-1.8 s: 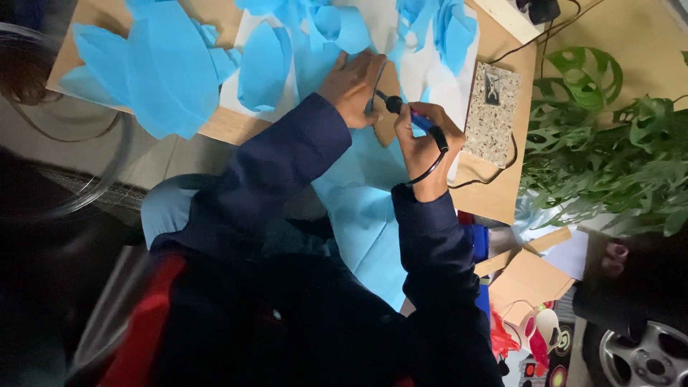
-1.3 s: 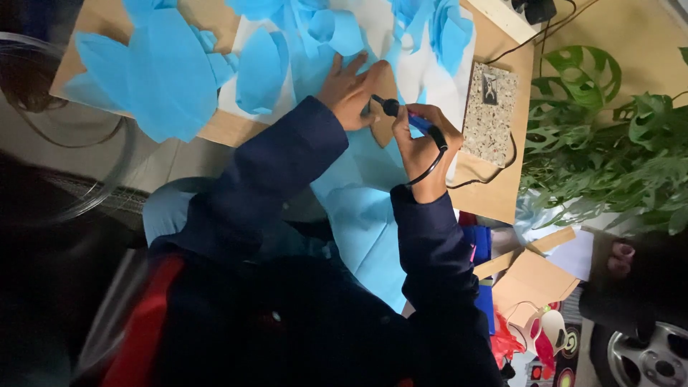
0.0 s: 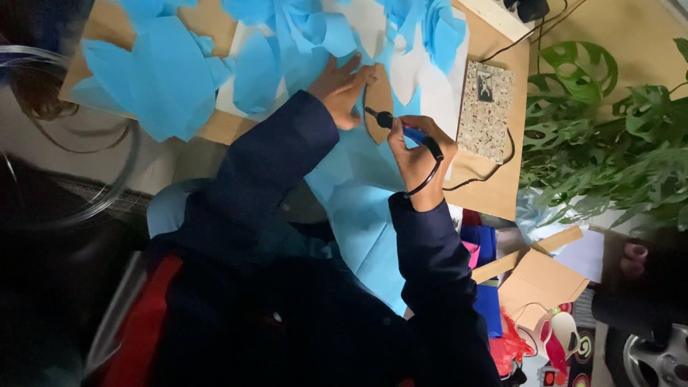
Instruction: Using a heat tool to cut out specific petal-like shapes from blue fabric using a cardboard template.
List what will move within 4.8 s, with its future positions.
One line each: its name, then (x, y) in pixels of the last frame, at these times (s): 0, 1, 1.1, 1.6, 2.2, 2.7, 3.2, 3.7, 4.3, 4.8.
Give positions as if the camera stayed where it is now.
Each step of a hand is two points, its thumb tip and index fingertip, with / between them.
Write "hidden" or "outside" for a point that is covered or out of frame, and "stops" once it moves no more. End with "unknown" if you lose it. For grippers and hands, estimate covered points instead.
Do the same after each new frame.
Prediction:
blue soldering iron: (404, 129) (532, 146) (531, 133) (493, 113) stops
large blue fabric sheet: (355, 185) (355, 185) (355, 185) (355, 185) (355, 185) (376, 183) (377, 184) (372, 184) (380, 187) (393, 197)
left hand: (360, 115)/(377, 67) (353, 117)/(378, 81) (351, 116)/(378, 84) (355, 109)/(368, 96) (374, 116)/(372, 92) (380, 116)/(376, 96) (375, 120)/(374, 104) stops
right hand: (398, 119)/(400, 123) (524, 144)/(531, 140) (523, 134)/(528, 127) (493, 120)/(488, 114) (399, 129)/(420, 122) (405, 106)/(406, 115) (403, 66)/(403, 93) (395, 71)/(404, 70) (373, 52)/(398, 60) (385, 43)/(377, 65)

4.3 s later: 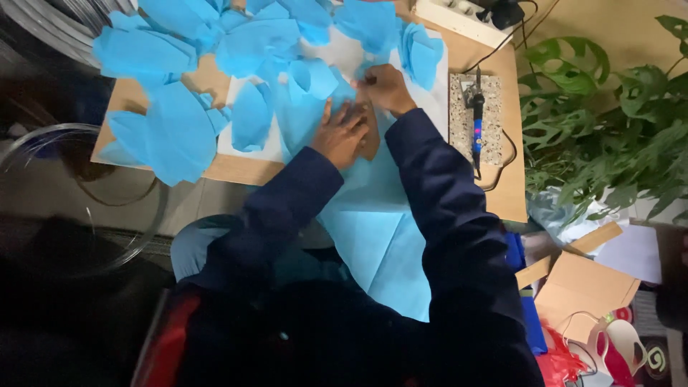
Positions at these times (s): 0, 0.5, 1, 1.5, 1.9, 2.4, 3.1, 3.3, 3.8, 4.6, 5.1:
cardboard petal template: (367, 126) (367, 126) (362, 129) (384, 88) (423, 84) (363, 180) (360, 128) (356, 135) stops
large blue fabric sheet: (374, 202) (372, 204) (369, 206) (347, 212) stops
blue fabric petal: hidden hidden hidden hidden (413, 68) (345, 166) (274, 192) (278, 196) (269, 218) (251, 115) (254, 112)
left hand: (363, 139)/(364, 129) (363, 139)/(368, 127) (350, 136)/(347, 103) (344, 145)/(343, 115) (348, 133)/(353, 113) (334, 176)/(338, 175) (274, 191)/(263, 182) (277, 197)/(263, 188) (255, 216)/(251, 209) (241, 192)/(238, 181) (242, 186)/(232, 163)
right hand: (356, 82)/(379, 85) (356, 72)/(356, 93) (362, 117)/(374, 112) (391, 84)/(403, 90) (426, 67)/(428, 66) (375, 171)/(375, 164) (369, 149)/(359, 141) (367, 163)/(348, 148) (281, 210)/(282, 203) (280, 107)/(266, 104) (279, 109)/(267, 94)

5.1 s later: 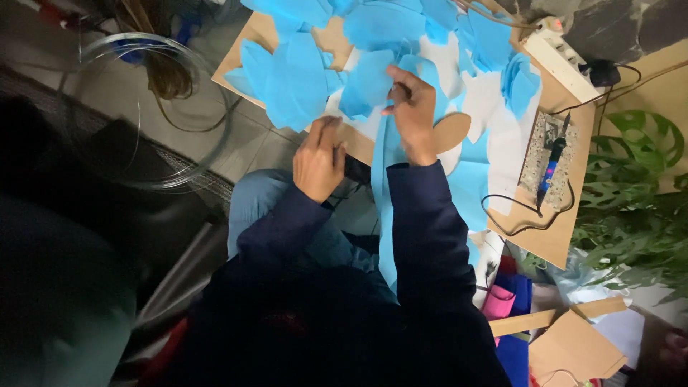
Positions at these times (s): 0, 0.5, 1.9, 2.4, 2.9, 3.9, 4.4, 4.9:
cardboard petal template: (448, 132) (448, 132) (449, 136) (461, 140) (460, 138) (498, 115) (445, 127) (443, 117)
large blue fabric sheet: (414, 202) (414, 202) (426, 207) (430, 196) (436, 197) (435, 197) (459, 195) (459, 195)
left hand: (337, 145)/(340, 120) (342, 145)/(341, 124) (417, 158)/(420, 153) (424, 133)/(423, 101) (439, 137)/(429, 89) (420, 129)/(423, 108) (422, 123)/(428, 103) (433, 129)/(434, 110)
right hand: (397, 85)/(388, 68) (388, 103)/(379, 89) (420, 157)/(444, 144) (463, 153)/(473, 149) (448, 136)/(490, 110) (504, 124)/(514, 125) (455, 149)/(451, 131) (430, 145)/(440, 123)

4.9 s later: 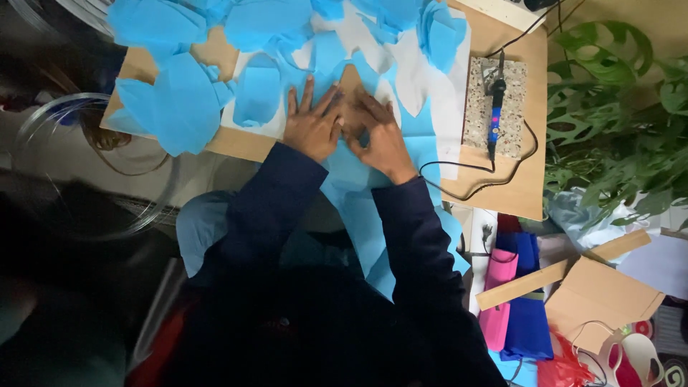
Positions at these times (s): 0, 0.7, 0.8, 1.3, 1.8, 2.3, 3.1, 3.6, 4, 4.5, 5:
blue soldering iron: (497, 105) (497, 105) (497, 105) (497, 105) (497, 105) (498, 108) (523, 108) (411, 78) (403, 77) (401, 77) (397, 90)
left hand: (345, 117)/(343, 96) (346, 120)/(345, 95) (348, 122)/(347, 95) (347, 118)/(345, 91) (353, 120)/(347, 96) (358, 116)/(347, 92) (357, 130)/(353, 89) (361, 136)/(356, 94) (366, 138)/(357, 89) (365, 128)/(357, 92) (363, 128)/(356, 93)
right hand: (345, 134)/(349, 109) (399, 115)/(392, 91) (394, 119)/(386, 100) (351, 128)/(359, 107) (353, 129)/(359, 106) (504, 119)/(505, 117) (512, 107)/(518, 96) (405, 77)/(408, 69) (398, 75)/(402, 70) (395, 74)/(397, 70) (390, 85)/(389, 83)

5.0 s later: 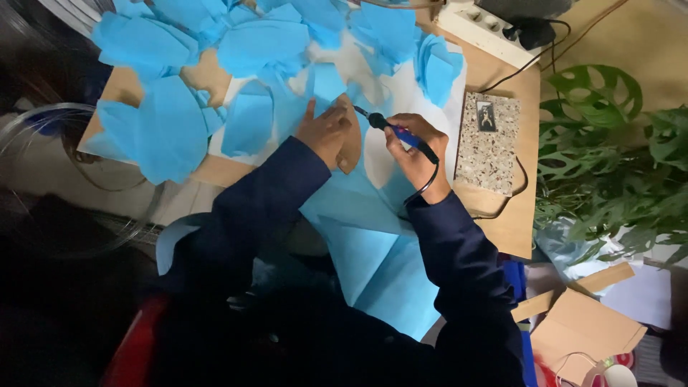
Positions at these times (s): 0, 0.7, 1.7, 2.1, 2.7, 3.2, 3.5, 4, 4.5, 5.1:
blue soldering iron: (396, 130) (387, 169) (368, 207) (360, 216) (365, 217) (392, 124) (389, 122) (389, 133) (389, 170) (376, 202)
right hand: (388, 126)/(388, 123) (382, 163)/(383, 160) (360, 201)/(364, 196) (354, 212)/(358, 204) (362, 213)/(367, 203) (391, 121)/(390, 120) (387, 116)/(388, 116) (384, 126)/(384, 125) (383, 162)/(386, 161) (369, 196)/(371, 192)

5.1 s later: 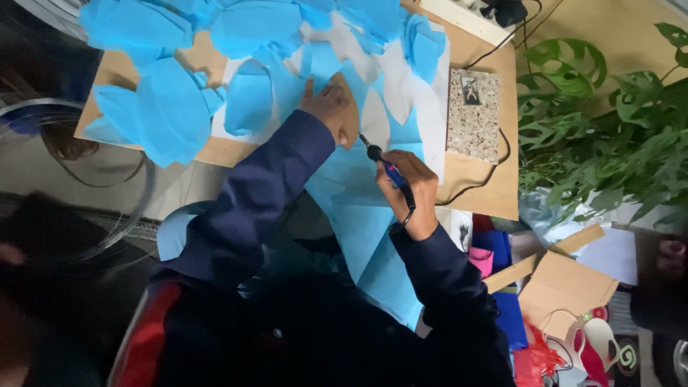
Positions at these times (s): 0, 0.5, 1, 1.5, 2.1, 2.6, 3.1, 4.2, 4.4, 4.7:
blue soldering iron: (387, 167) (381, 178) (404, 166) (403, 63) (398, 62) (404, 62) (392, 55) (351, 73) (352, 77) (352, 86)
left hand: (349, 140)/(348, 101) (348, 141)/(349, 101) (349, 138)/(349, 100) (366, 126)/(343, 77) (353, 151)/(348, 105) (353, 141)/(350, 100) (365, 144)/(347, 97) (352, 135)/(338, 92) (350, 143)/(329, 85) (350, 132)/(324, 80)
right hand: (379, 163)/(380, 159) (372, 175)/(373, 170) (389, 157)/(399, 157) (403, 63)/(405, 59) (395, 61)/(397, 57) (399, 59)/(400, 56) (384, 54)/(388, 49) (341, 66)/(345, 67) (343, 72)/(345, 74) (343, 80)/(346, 83)

